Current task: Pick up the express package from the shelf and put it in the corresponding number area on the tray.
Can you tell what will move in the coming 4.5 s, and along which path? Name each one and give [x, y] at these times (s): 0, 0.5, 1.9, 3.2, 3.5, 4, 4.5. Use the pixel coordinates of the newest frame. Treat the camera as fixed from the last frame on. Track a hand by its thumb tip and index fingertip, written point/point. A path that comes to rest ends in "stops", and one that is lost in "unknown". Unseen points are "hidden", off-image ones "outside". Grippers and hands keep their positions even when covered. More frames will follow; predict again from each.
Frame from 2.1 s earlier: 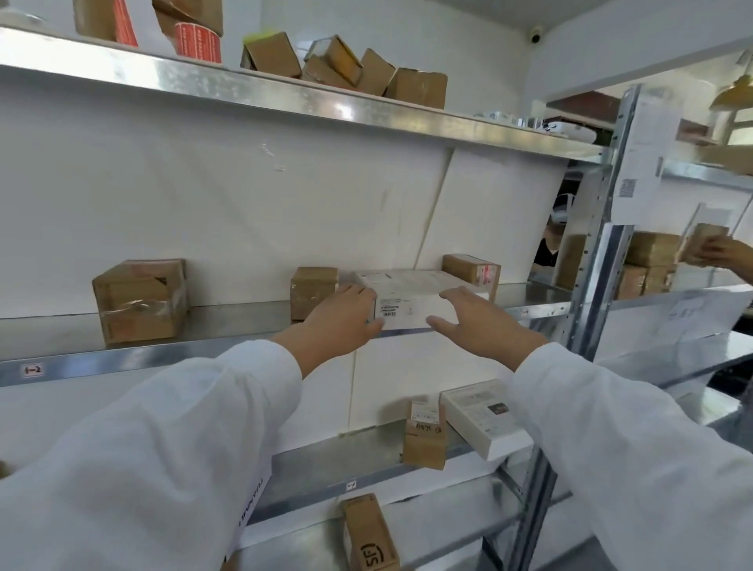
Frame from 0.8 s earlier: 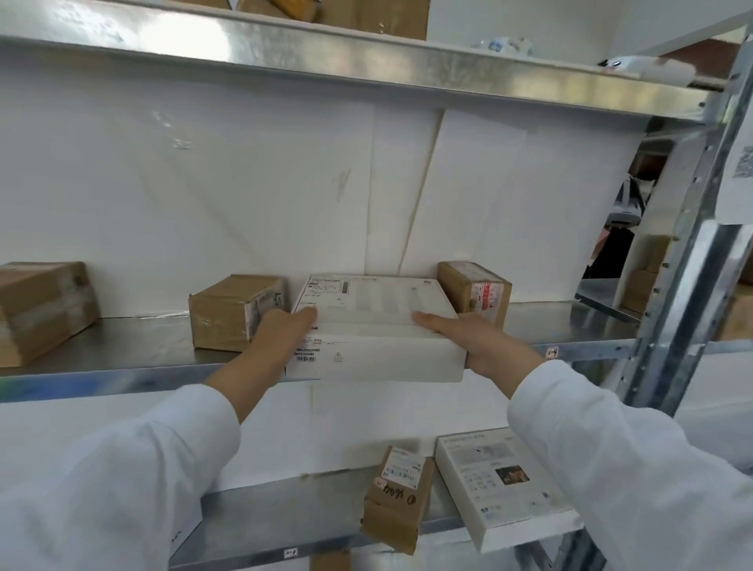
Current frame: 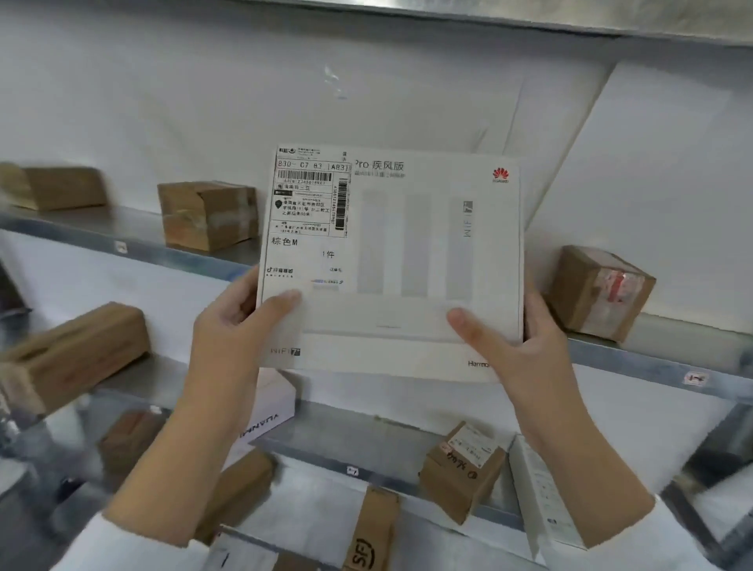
white Huawei router box with shipping label: [392, 261] [102, 374] outside outside outside outside outside
left hand: [295, 296]/[296, 264] outside outside outside outside outside outside
right hand: [456, 312]/[491, 258] [175, 406]/[223, 323] outside outside outside outside outside

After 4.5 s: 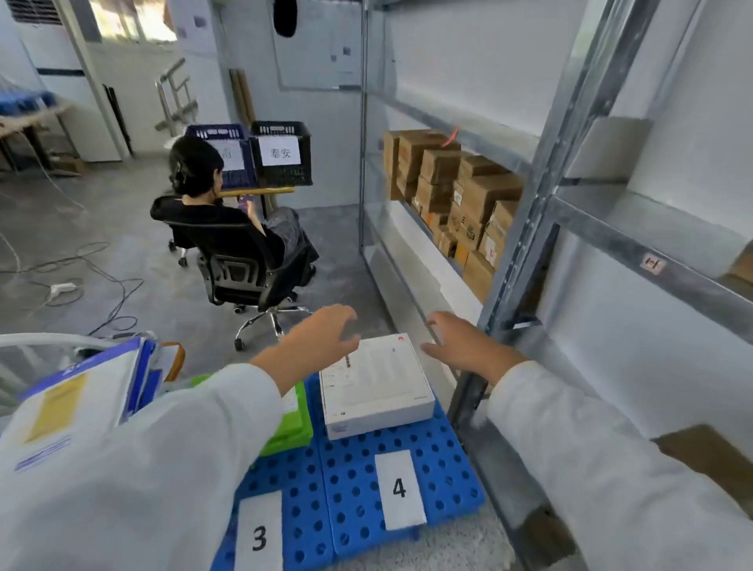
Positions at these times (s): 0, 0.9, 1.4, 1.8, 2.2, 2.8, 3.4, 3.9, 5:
left hand: [359, 335]/[355, 317] outside/[578, 555] unknown
right hand: [419, 344]/[427, 324] outside unknown

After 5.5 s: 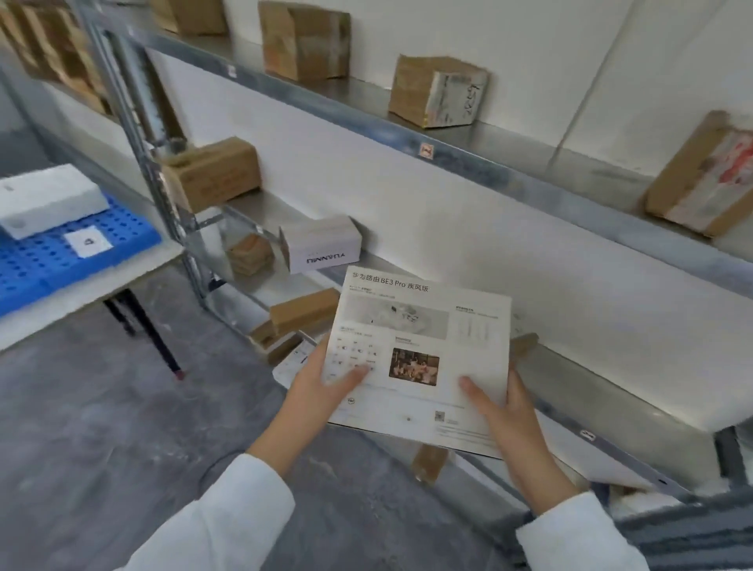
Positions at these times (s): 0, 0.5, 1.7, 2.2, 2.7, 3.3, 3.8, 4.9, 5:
white Huawei router box with printed photo: [418, 359] [111, 364] outside outside outside [32, 173] [32, 180] [18, 176] [18, 176]
left hand: [368, 364]/[356, 336] outside outside outside outside outside outside outside outside
right hand: [459, 378]/[480, 356] [150, 360]/[190, 316] outside/[16, 177] [2, 154]/[31, 142] [7, 120]/[33, 121] [40, 147]/[61, 151] [42, 154]/[63, 162] [5, 114]/[37, 110] [25, 132]/[56, 134]

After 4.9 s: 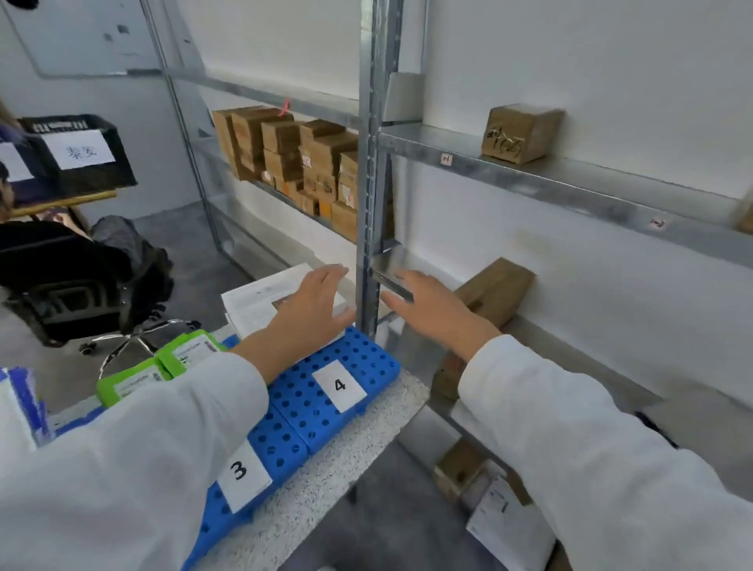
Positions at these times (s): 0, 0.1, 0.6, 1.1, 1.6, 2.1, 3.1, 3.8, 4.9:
white Huawei router box with shipping label and red tab: [513, 526] [513, 526] [513, 526] [513, 526] [513, 526] [515, 528] [503, 529] [503, 564] [467, 382]
left hand: [354, 305]/[346, 266] [389, 331]/[381, 291] [508, 468]/[500, 423] [491, 493]/[483, 474] [480, 519]/[473, 508] [485, 518]/[478, 513] [475, 517]/[473, 511] [468, 540]/[455, 535] [405, 408]/[384, 386]
right hand: [382, 292]/[392, 274] [414, 321]/[422, 309] [541, 469]/[545, 451] [537, 510]/[543, 513] [526, 544]/[539, 548] [522, 545]/[556, 552] [511, 550]/[540, 556] outside [529, 406]/[546, 377]

